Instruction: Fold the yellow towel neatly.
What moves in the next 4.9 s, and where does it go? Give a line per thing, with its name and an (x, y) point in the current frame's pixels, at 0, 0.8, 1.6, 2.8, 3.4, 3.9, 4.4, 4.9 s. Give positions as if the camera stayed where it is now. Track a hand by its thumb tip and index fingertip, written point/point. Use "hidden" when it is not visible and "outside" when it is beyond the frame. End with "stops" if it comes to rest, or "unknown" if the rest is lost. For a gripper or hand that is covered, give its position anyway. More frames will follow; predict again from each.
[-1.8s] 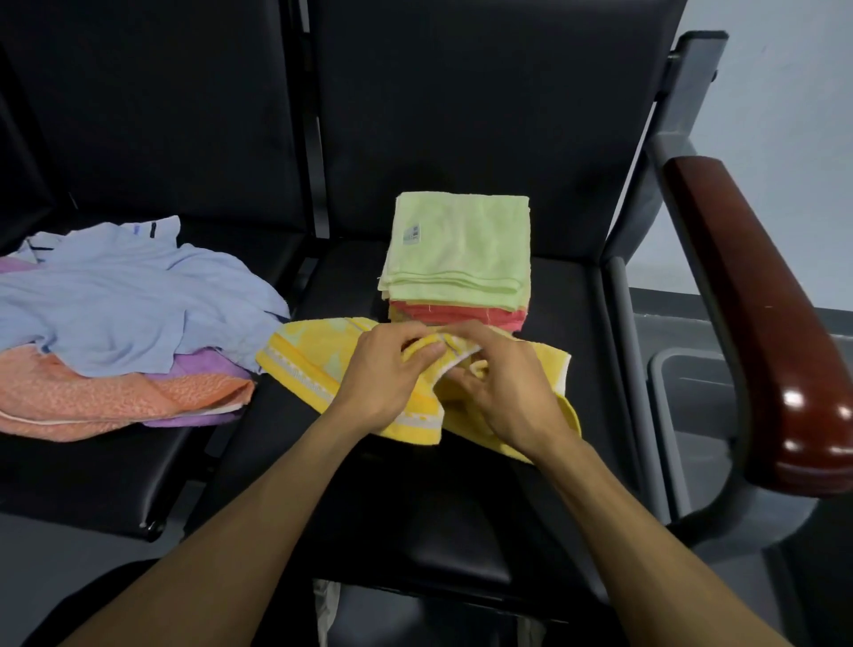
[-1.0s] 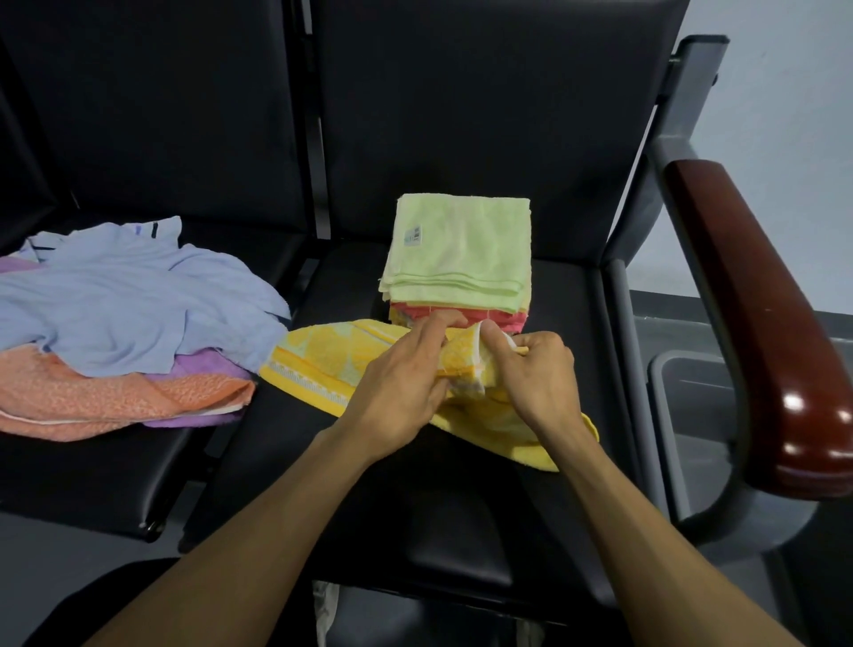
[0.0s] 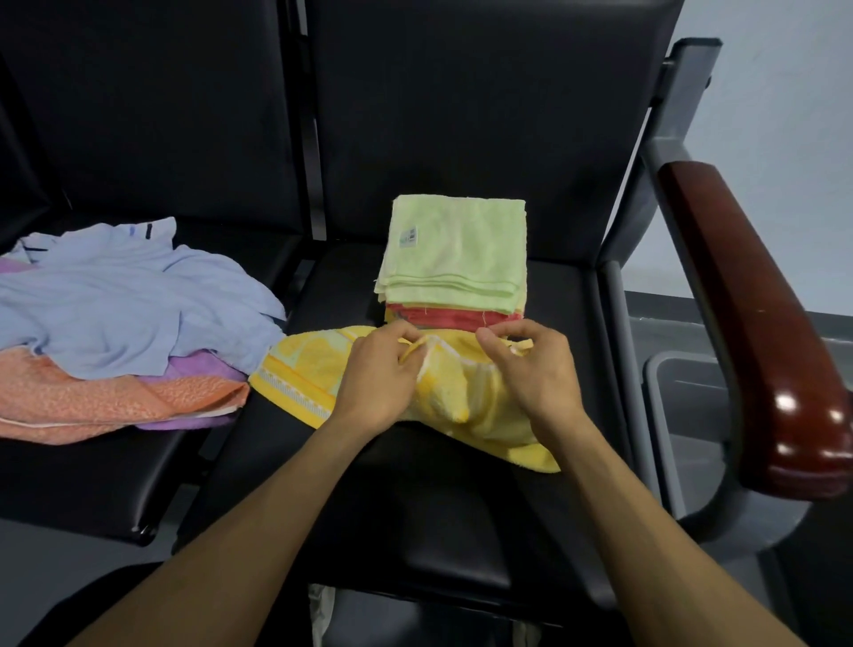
yellow patterned towel: (440, 387) (439, 393) (439, 398) (408, 406) (398, 424) (398, 419) (397, 413) (393, 410)
left hand: (427, 337)/(426, 341) (443, 348)/(437, 357) (438, 347)/(432, 359) (348, 352)/(341, 349) (295, 358)/(291, 350) (282, 356)/(277, 349) (272, 348)/(271, 344) (272, 342)/(270, 335)
right hand: (478, 327)/(486, 331) (463, 374)/(445, 343) (436, 358)/(443, 354) (515, 398)/(518, 402) (513, 431)/(532, 437) (563, 405)/(551, 402) (548, 386)/(552, 384) (550, 381)/(560, 385)

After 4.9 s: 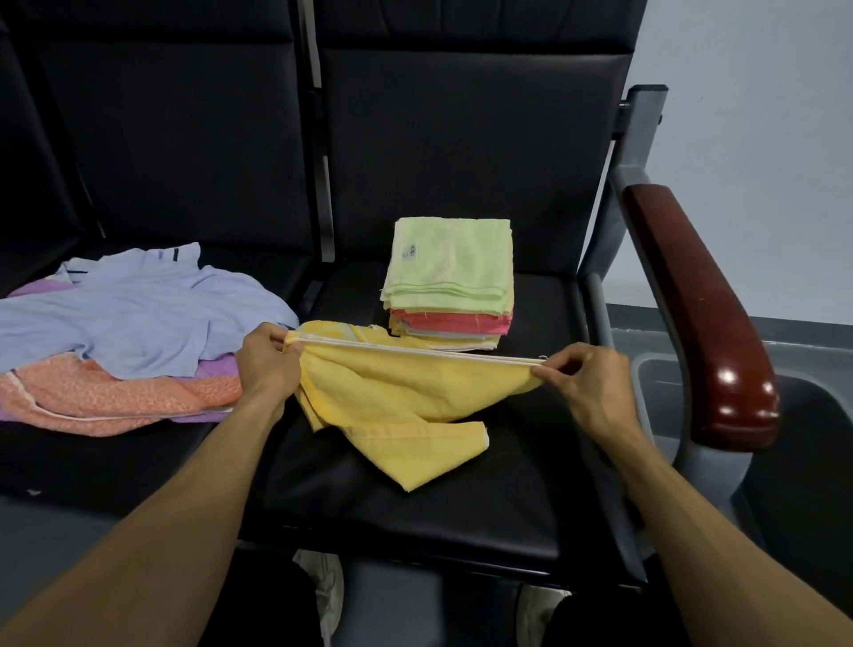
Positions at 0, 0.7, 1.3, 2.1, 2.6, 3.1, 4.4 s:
yellow patterned towel: (400, 398) (405, 338) (393, 339) (446, 471) (443, 465) (444, 489) (450, 494)
left hand: (293, 342)/(290, 337) (238, 239)/(238, 238) (11, 36)/(37, 39) (270, 302)/(268, 318) (326, 324)/(325, 334) (413, 376)/(407, 384) (454, 414)/(440, 402)
right hand: (535, 368)/(543, 370) (609, 225)/(606, 252) outside (638, 267)/(630, 292) (561, 315)/(557, 334) (477, 376)/(475, 383) (471, 388)/(447, 354)

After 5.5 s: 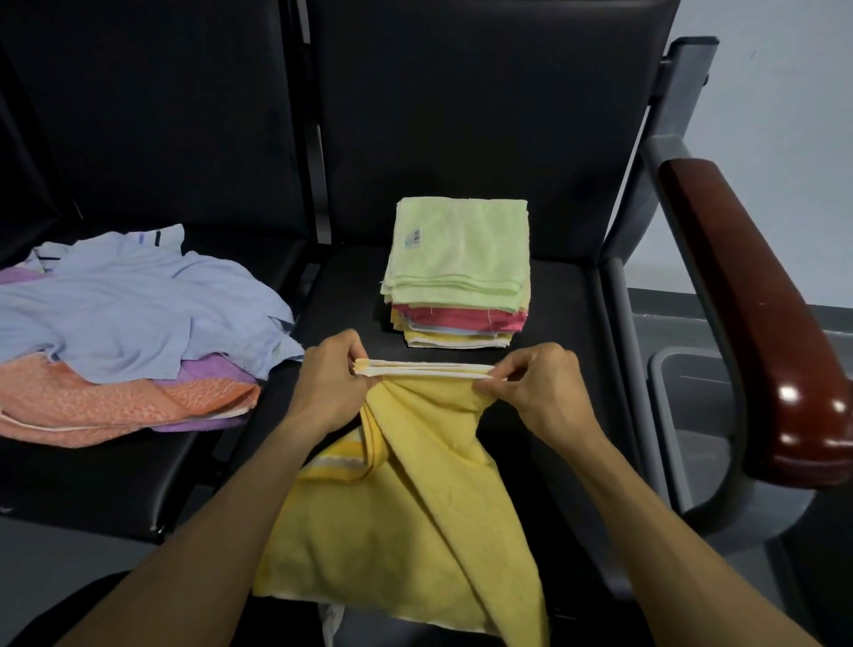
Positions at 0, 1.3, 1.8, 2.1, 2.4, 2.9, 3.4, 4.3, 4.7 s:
yellow patterned towel: (413, 500) (414, 479) (445, 366) (449, 417) (478, 493) (458, 496) (456, 482) (449, 484) (463, 446)
left hand: (379, 370)/(365, 370) (364, 307)/(366, 302) (263, 115)/(259, 105) (254, 56)/(257, 80) (261, 113)/(295, 146) (382, 336)/(392, 349) (411, 334)/(403, 371) (421, 439)/(431, 393) (424, 424)/(435, 381)
right hand: (477, 382)/(490, 388) (522, 324)/(526, 341) (623, 58)/(684, 103) outside/(769, 64) outside/(821, 105) (559, 331)/(552, 359) (526, 326)/(523, 364) (496, 425)/(490, 410) (505, 429)/(495, 379)

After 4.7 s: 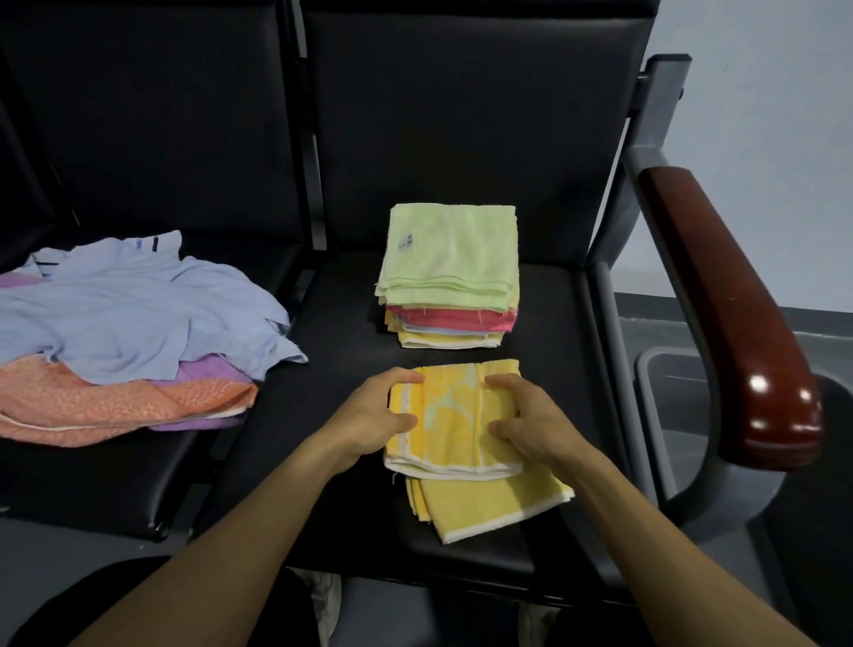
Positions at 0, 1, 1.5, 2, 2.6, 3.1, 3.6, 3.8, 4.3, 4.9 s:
yellow patterned towel: (456, 440) (452, 448) (447, 431) (435, 423) (434, 419) (441, 410) (454, 236) (452, 244) (448, 249) (470, 290)
stack of folded towels: (449, 272) (449, 272) (449, 272) (449, 272) (449, 272) (449, 272) (449, 272) (449, 272) (453, 283) (483, 367)
left hand: (417, 420)/(428, 378) (402, 408)/(420, 373) (391, 417)/(419, 375) (435, 413)/(427, 369) (413, 376)/(391, 333) (400, 351)/(389, 339) (441, 199)/(436, 187) (443, 234)/(439, 224) (436, 225)/(396, 257) (453, 271)/(444, 303)
right hand: (496, 424)/(486, 376) (497, 432)/(481, 391) (493, 443)/(489, 383) (435, 414)/(438, 378) (465, 387)/(478, 350) (478, 356)/(487, 346) (473, 200)/(486, 184) (461, 239)/(468, 225) (474, 234)/(518, 251) (503, 274)/(511, 288)

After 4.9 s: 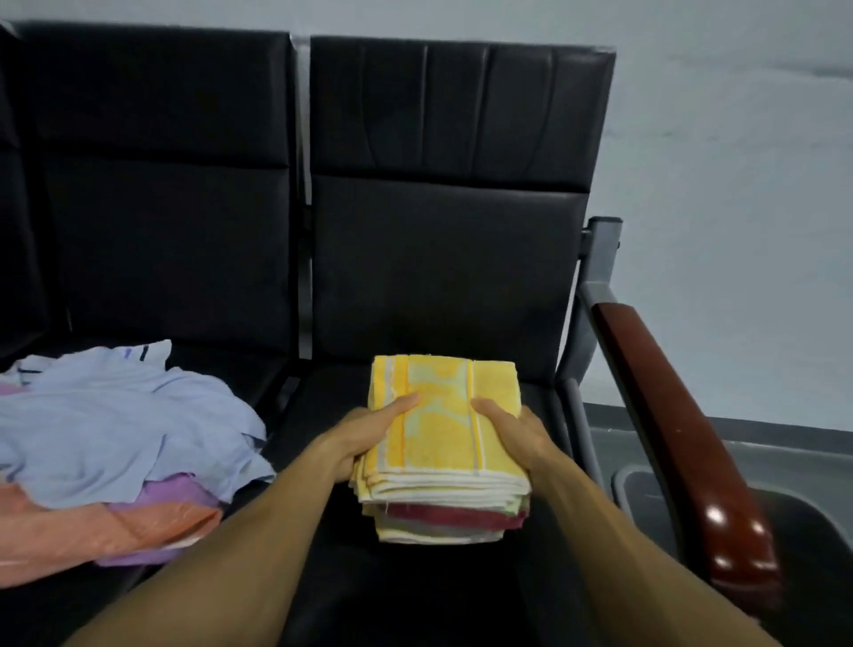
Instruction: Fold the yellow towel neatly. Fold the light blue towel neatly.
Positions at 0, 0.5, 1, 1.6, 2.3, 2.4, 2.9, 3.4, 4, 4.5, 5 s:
yellow patterned towel: (441, 418) outside outside outside outside stops
stack of folded towels: (443, 514) hidden outside outside outside outside hidden hidden hidden hidden hidden
light blue towel: (80, 443) (80, 443) (80, 443) (80, 443) (80, 443) (80, 443) (80, 443) (80, 443) (2, 444) outside (219, 553)
left hand: (426, 398)/(419, 425) (767, 269)/(715, 316) outside outside outside outside/(821, 644) (661, 403)/(659, 380) (132, 449)/(150, 433) (93, 506)/(88, 464) (221, 385)/(225, 394) (502, 455)/(505, 465)
right hand: (472, 400)/(481, 411) outside outside outside outside outside (747, 374)/(717, 379) (203, 442)/(199, 451) (121, 495)/(115, 478) (249, 383)/(237, 365) (523, 456)/(519, 464)

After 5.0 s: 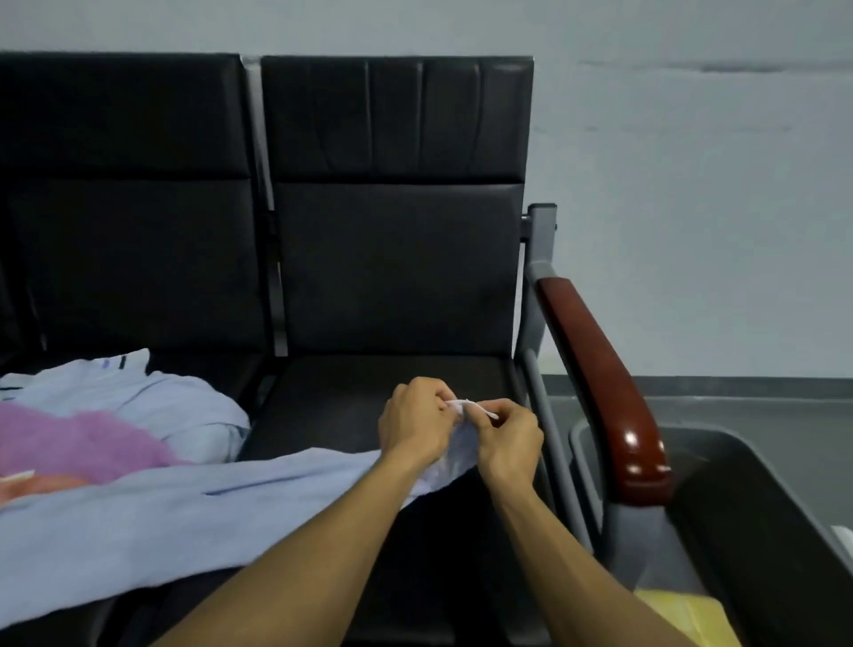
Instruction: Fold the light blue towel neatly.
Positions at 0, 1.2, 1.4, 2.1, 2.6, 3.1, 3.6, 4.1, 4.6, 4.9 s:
light blue towel: (213, 518) (205, 487) (201, 478) (217, 478) (236, 475) (255, 461) (267, 456) (310, 468) (318, 472) (324, 468)
left hand: (455, 405)/(458, 413) (334, 444)/(349, 445) (367, 438)/(381, 440) (363, 439)/(361, 436) (359, 448)/(371, 443) (374, 445)/(364, 446) (367, 447)/(356, 445) (378, 451)/(356, 447) (361, 421)/(361, 429) (372, 435)/(368, 415)
right hand: (474, 404)/(470, 411) (423, 407)/(429, 405) (368, 453)/(370, 434) (423, 423)/(428, 419) (385, 447)/(391, 416) (373, 456)/(376, 449) (414, 427)/(413, 430) (421, 422)/(427, 430) (376, 433)/(374, 424) (383, 443)/(360, 434)

